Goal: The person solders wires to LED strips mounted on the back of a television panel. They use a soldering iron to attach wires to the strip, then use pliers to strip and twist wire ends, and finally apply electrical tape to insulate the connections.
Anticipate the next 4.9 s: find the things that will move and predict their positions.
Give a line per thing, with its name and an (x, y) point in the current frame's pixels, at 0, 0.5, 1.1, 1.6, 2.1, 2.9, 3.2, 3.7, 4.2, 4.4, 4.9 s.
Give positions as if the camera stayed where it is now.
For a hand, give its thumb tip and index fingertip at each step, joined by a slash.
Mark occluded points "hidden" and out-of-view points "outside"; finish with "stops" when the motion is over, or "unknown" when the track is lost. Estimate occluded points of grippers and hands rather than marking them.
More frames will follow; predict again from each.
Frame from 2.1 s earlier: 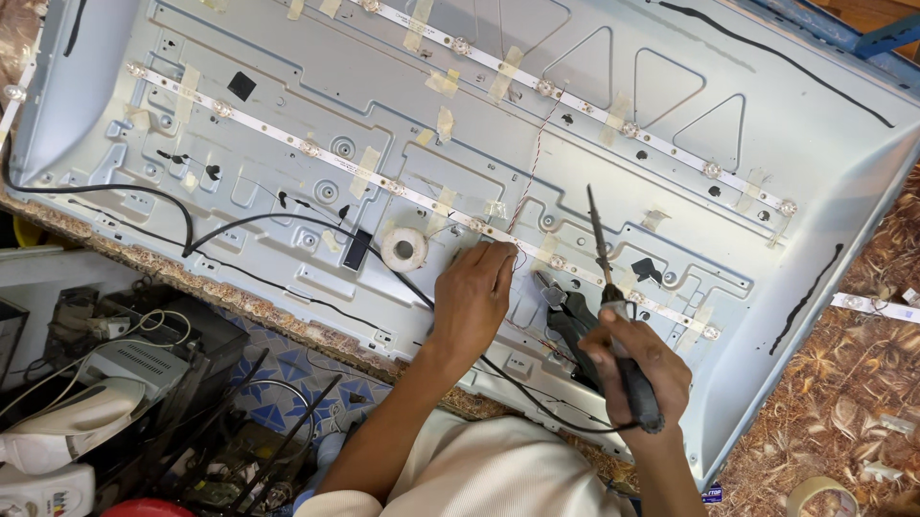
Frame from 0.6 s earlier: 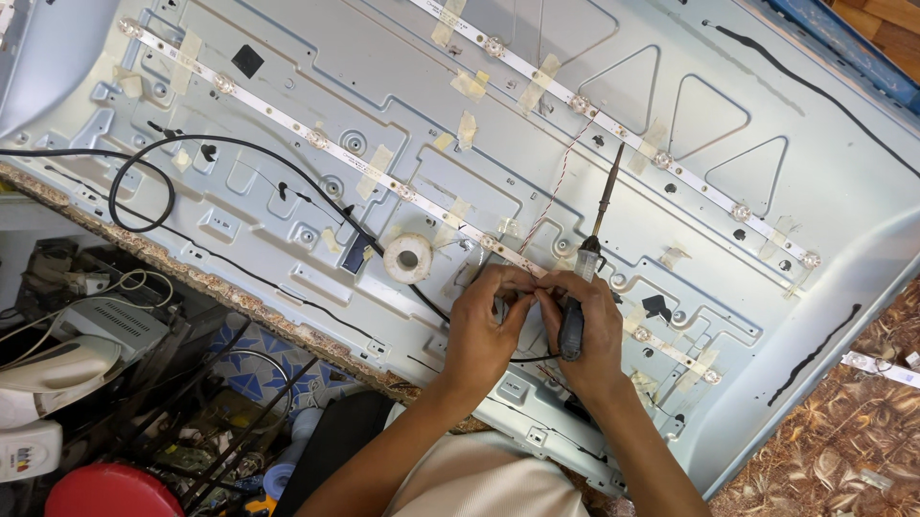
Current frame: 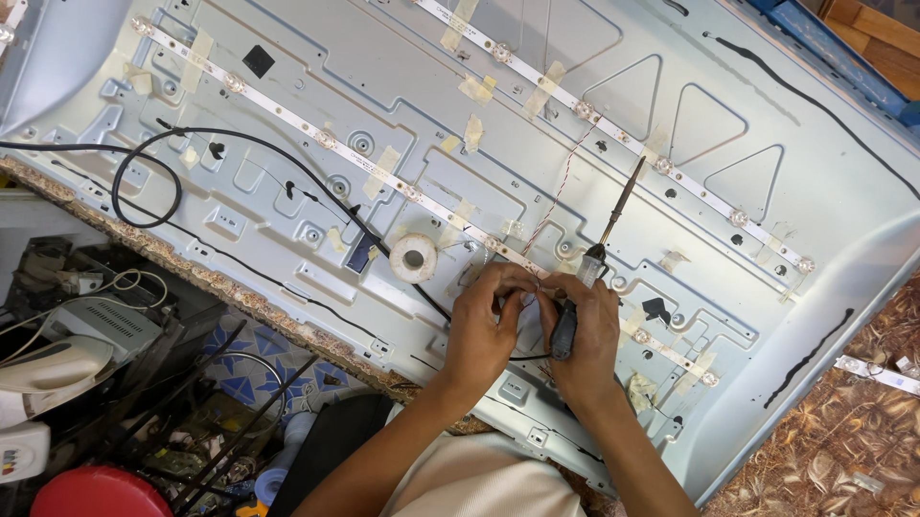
soldering iron with black handle: (589, 267) (595, 274) (598, 269) (599, 268) (593, 268) (662, 304) (653, 318) (615, 326) (604, 329) stops
left hand: (523, 290)/(532, 277) (523, 280)/(535, 282) (530, 283)/(533, 288) (530, 285)/(529, 284) (536, 292)/(533, 290) (531, 282)/(524, 293) (531, 287)/(530, 288) (536, 287)/(529, 295) stops
right hand: (541, 294)/(551, 280) (548, 298)/(557, 283) (554, 295)/(563, 280) (554, 287)/(560, 279) (549, 290)/(555, 277) (633, 391)/(664, 325) (664, 355)/(660, 341) (624, 344)/(634, 339) (607, 347)/(622, 341) (604, 349)/(619, 345) (599, 347)/(601, 341)

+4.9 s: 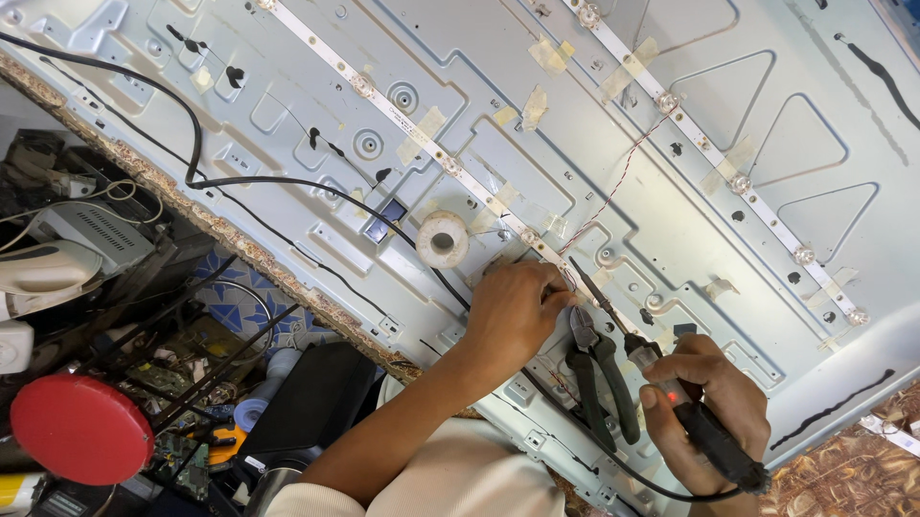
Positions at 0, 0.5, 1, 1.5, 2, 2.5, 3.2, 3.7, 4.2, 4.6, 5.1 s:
soldering iron with black handle: (650, 362) (671, 349) (681, 333) (671, 335) (669, 336) (667, 336) (664, 339) (663, 339) (675, 335) (667, 324) (659, 306)
right hand: (650, 384)/(651, 376) (678, 380)/(678, 364) (697, 358)/(702, 342) (680, 356)/(677, 343) (681, 357)/(677, 342) (680, 356)/(677, 342) (675, 357)/(674, 347) (675, 356)/(675, 348) (690, 357)/(692, 341) (672, 366)/(684, 347) (615, 321)/(663, 331)

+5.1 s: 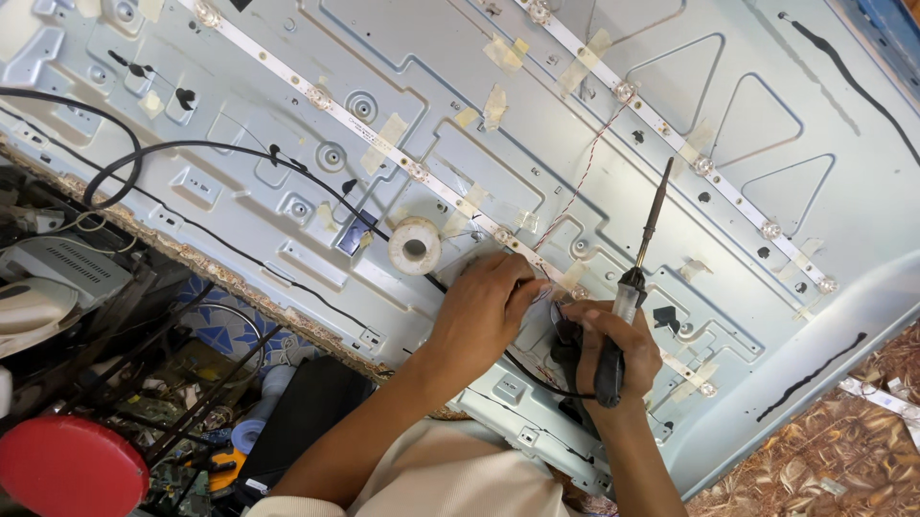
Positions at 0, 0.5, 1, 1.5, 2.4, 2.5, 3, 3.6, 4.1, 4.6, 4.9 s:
soldering iron with black handle: (628, 294) (627, 279) (617, 275) (618, 274) (616, 277) (617, 278) (653, 307) (610, 272) stops
left hand: (541, 282)/(533, 286) (539, 277)/(549, 276) (544, 280)/(552, 278) (546, 281)/(553, 275) (536, 289)/(537, 281) (543, 299)/(540, 291) (539, 295)/(533, 298) (541, 301)/(539, 304) (542, 280)/(548, 274) (539, 284)/(539, 274) (546, 306)/(544, 298)
right hand: (589, 313)/(632, 320) (559, 294)/(588, 290) (569, 292)/(581, 285) (570, 291)/(579, 285) (564, 288)/(578, 285) (566, 287)/(578, 285) (578, 331)/(609, 319) (556, 291)/(573, 294) stops

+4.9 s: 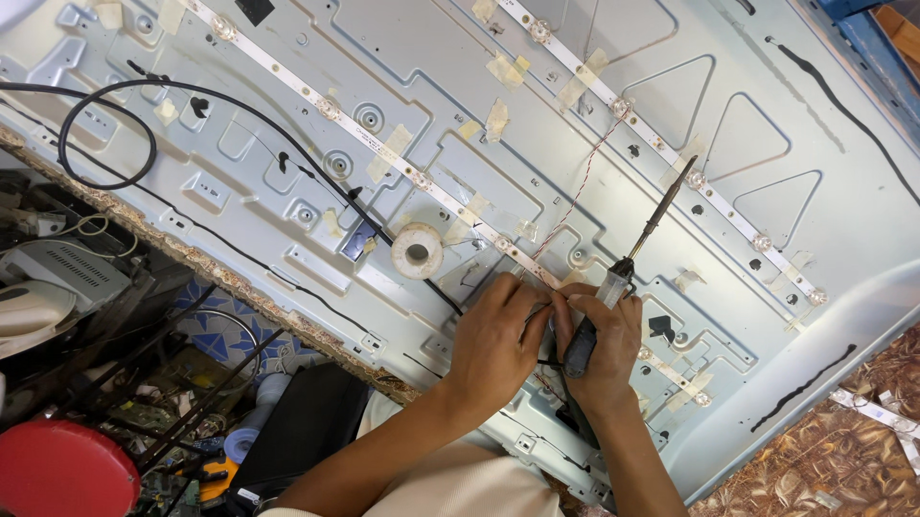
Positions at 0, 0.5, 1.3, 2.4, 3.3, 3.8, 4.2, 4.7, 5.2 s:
soldering iron with black handle: (614, 284) (624, 293) (662, 355) (620, 367) (616, 368) (616, 366) (620, 368) (617, 362) (613, 365)
right hand: (560, 298)/(575, 302) (555, 305)/(580, 305) (656, 388)/(663, 378) (613, 382)/(622, 381) (608, 380)/(616, 383) (606, 380)/(612, 383) (612, 380)/(620, 388) (618, 377)/(610, 386) (613, 381)/(608, 388)

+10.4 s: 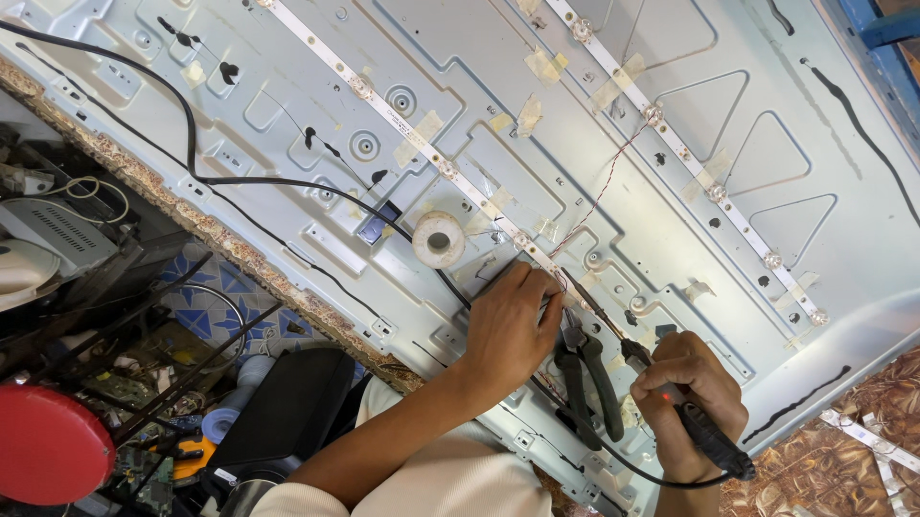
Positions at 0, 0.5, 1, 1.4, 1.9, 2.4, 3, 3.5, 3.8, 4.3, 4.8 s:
soldering iron with black handle: (647, 366) (646, 366) (627, 318) (613, 303) (606, 301) (603, 301) (640, 326) (678, 359) (669, 358) (657, 359) (645, 363)
right hand: (643, 372)/(643, 393) (646, 368)/(643, 392) (640, 331)/(648, 326) (627, 312)/(633, 308) (617, 305)/(625, 303) (612, 309)/(621, 304) (664, 336)/(662, 332) (699, 376)/(704, 374) (683, 370)/(690, 367) (666, 372)/(677, 369) (645, 375)/(656, 373)

